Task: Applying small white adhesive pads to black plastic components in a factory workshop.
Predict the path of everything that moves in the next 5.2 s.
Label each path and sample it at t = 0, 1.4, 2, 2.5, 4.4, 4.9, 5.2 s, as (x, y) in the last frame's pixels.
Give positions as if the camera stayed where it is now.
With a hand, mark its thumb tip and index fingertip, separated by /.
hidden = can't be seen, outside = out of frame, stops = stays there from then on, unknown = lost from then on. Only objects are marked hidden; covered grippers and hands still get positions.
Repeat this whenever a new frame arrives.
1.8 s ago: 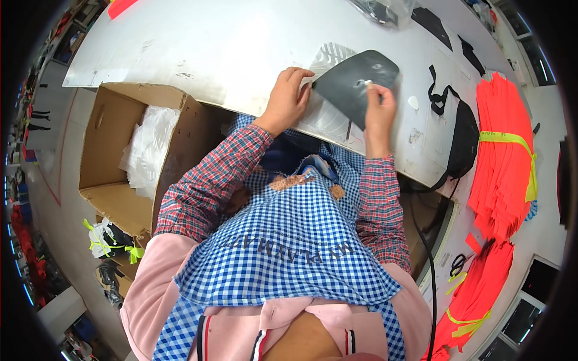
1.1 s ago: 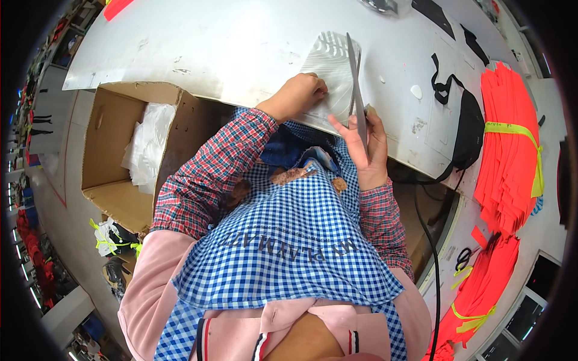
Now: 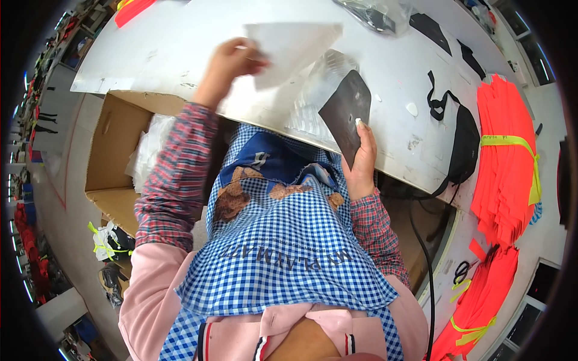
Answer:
black template with two slots: (348, 112) (361, 115) (368, 115) (345, 99) (331, 99) stops
small white chalk piece: (358, 121) (370, 123) (380, 124) (354, 103) (353, 105) (353, 106) (347, 101)
translucent patterned plastic sheet: (289, 51) (158, 151) stops
left hand: (255, 44)/(258, 50) (276, 100)/(273, 79) (315, 116)/(312, 93) (313, 102)/(312, 97) (317, 131)/(315, 101) (322, 106)/(322, 87) (319, 105)/(323, 88)
right hand: (361, 124)/(355, 120) (373, 125)/(366, 119) (384, 127)/(378, 125) (356, 105)/(355, 106) (353, 106)/(355, 109) (354, 107)/(356, 110) (347, 103)/(349, 107)

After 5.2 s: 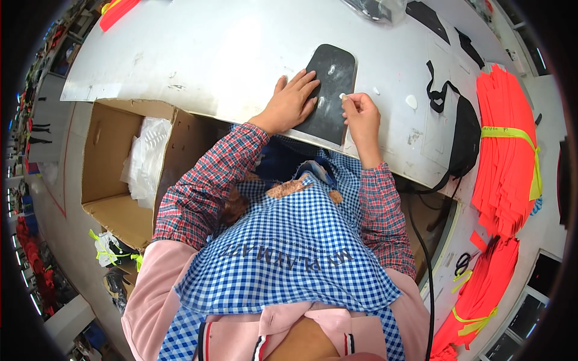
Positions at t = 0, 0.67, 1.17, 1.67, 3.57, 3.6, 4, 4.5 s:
small white chalk piece: (342, 96) (324, 99) (336, 76) (332, 73) (344, 94) (344, 93) (334, 98) (325, 96)
right hand: (343, 98)/(344, 101) (323, 101)/(328, 103) (335, 77)/(337, 80) (332, 69)/(337, 74) (344, 95)/(348, 98) (344, 95)/(348, 98) (337, 101)/(341, 102) (331, 98)/(334, 100)

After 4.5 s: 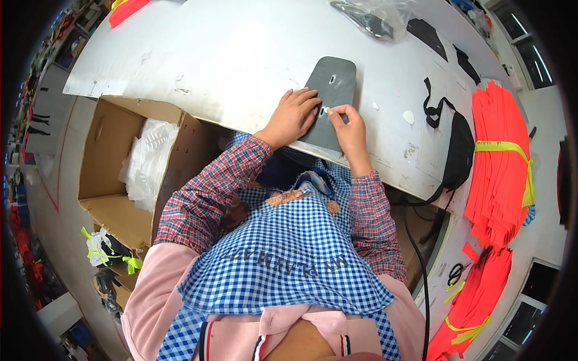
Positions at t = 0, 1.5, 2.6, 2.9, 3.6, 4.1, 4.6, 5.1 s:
black template with two slots: (329, 100) (347, 116) (342, 115) (349, 115) (346, 116) (338, 114) (330, 102) (323, 103)
small white chalk piece: (327, 109) (360, 125) (351, 127) (356, 126) (355, 127) (355, 119) (335, 103) (344, 108)
translucent patterned plastic sheet: hidden (325, 99) (95, 92) (145, 157) (149, 160) stops
left hand: (314, 113)/(319, 100) (317, 121)/(318, 119) (79, 130)/(83, 126) (126, 161)/(126, 162) (207, 109)/(207, 90) (296, 136)/(302, 123) (299, 120)/(296, 102) (293, 121)/(291, 106)
right hand: (332, 112)/(335, 113) (362, 130)/(355, 124) (356, 129)/(349, 125) (359, 129)/(349, 125) (358, 129)/(349, 123) (359, 124)/(353, 121) (336, 105)/(336, 107) (344, 109)/(348, 112)

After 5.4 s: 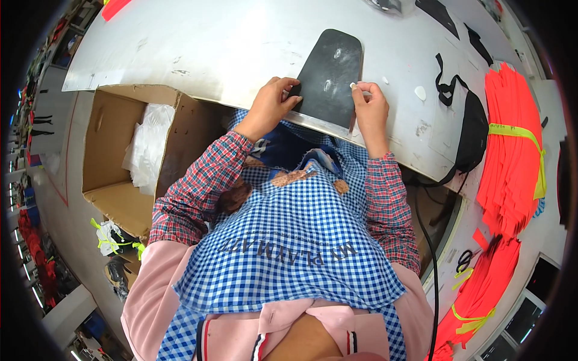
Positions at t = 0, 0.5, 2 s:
small white chalk piece: (352, 86) (354, 89) (331, 84)
left hand: (299, 99)/(297, 83) (308, 111)/(307, 88) (309, 92)/(323, 75)
right hand: (353, 87)/(357, 90) (356, 90)/(358, 92) (331, 84)/(336, 86)

